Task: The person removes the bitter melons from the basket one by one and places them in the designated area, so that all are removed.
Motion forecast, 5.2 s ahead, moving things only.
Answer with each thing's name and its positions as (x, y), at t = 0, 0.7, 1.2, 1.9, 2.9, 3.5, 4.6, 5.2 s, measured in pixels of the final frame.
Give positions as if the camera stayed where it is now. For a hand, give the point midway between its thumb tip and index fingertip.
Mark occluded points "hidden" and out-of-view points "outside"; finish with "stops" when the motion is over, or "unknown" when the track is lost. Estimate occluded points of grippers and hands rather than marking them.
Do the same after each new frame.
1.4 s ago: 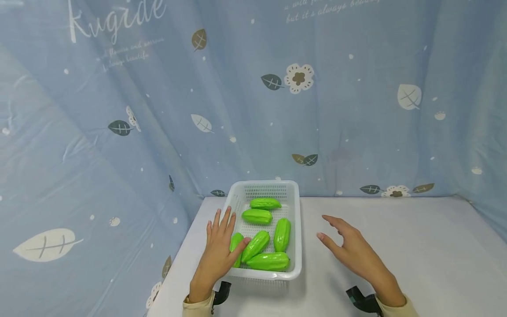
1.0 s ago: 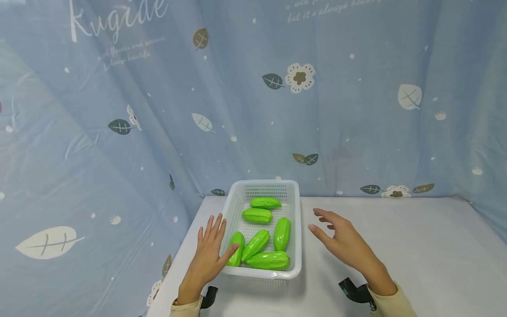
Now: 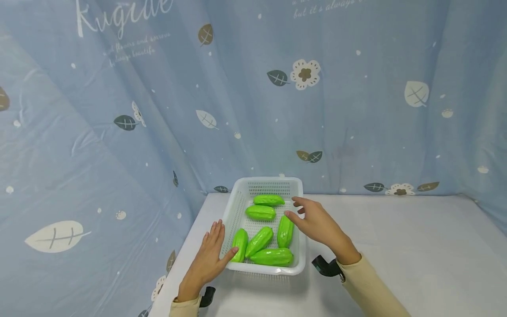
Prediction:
green bitter melon: (285, 232) (285, 232) (285, 232) (281, 236) (276, 229) (272, 224) (270, 215) (280, 211)
right hand: (289, 208) (276, 210) (272, 218) (274, 226) (274, 224) (270, 218) (271, 208) (282, 204)

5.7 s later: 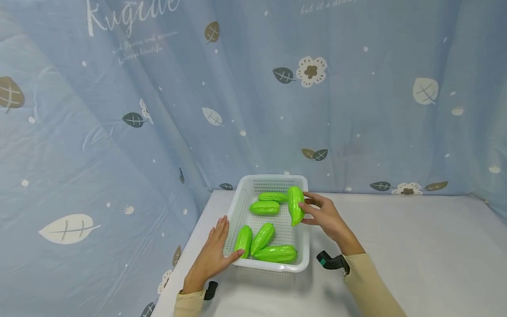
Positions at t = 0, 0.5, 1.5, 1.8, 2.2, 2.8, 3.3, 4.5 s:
green bitter melon: (295, 205) (312, 203) (332, 211) (335, 215) (334, 216) (333, 221) (330, 224) (324, 231)
right hand: (300, 200) (317, 197) (339, 207) (342, 211) (341, 214) (340, 220) (336, 222) (328, 228)

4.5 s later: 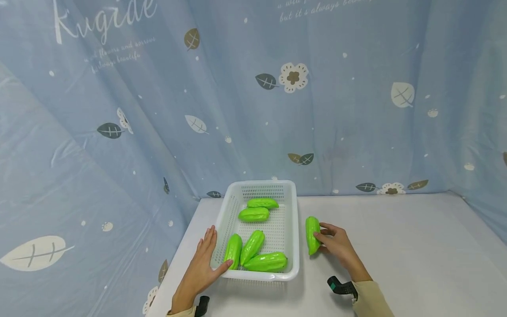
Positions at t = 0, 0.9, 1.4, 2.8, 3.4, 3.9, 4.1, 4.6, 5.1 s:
right hand: (317, 232) (316, 234) (316, 233) (331, 214) (311, 207) (292, 208) (283, 209) (268, 213) (262, 216)

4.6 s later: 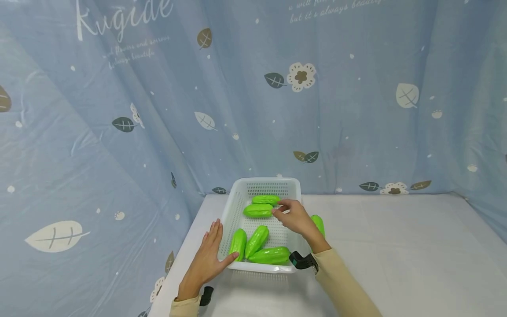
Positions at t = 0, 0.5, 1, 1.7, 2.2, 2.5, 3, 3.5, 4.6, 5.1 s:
green bitter melon: (257, 241) (257, 241) (257, 241) (257, 241) (257, 241) (257, 241) (257, 241) (256, 240) (257, 237) (256, 231)
right hand: (274, 208) (267, 211) (264, 217) (262, 229) (260, 234) (259, 236) (259, 233) (258, 232) (258, 226) (258, 221)

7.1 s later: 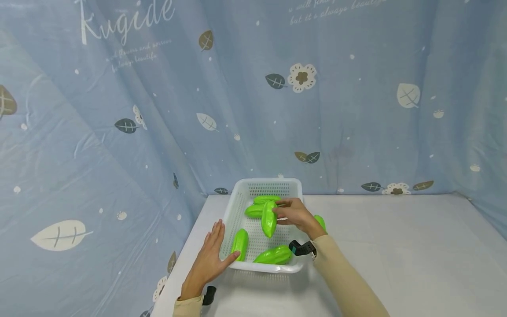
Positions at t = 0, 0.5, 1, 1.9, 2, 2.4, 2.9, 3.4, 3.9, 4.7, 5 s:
green bitter melon: (269, 218) (275, 218) (284, 215) (308, 215) (311, 215) (318, 217) (326, 219) (332, 223) (334, 227) (336, 232) (337, 234)
right hand: (272, 209) (278, 208) (287, 204) (314, 204) (316, 204) (324, 205) (332, 208) (338, 212) (340, 217) (341, 223) (341, 224)

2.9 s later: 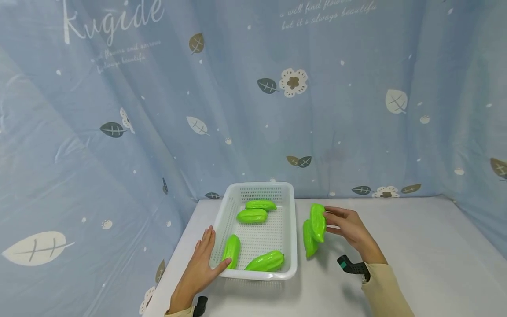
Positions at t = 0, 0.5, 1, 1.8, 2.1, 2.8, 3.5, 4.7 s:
green bitter melon: (318, 223) (324, 227) (327, 230) (328, 236) (329, 238) stops
right hand: (324, 212) (330, 216) (332, 220) (333, 226) (333, 228) stops

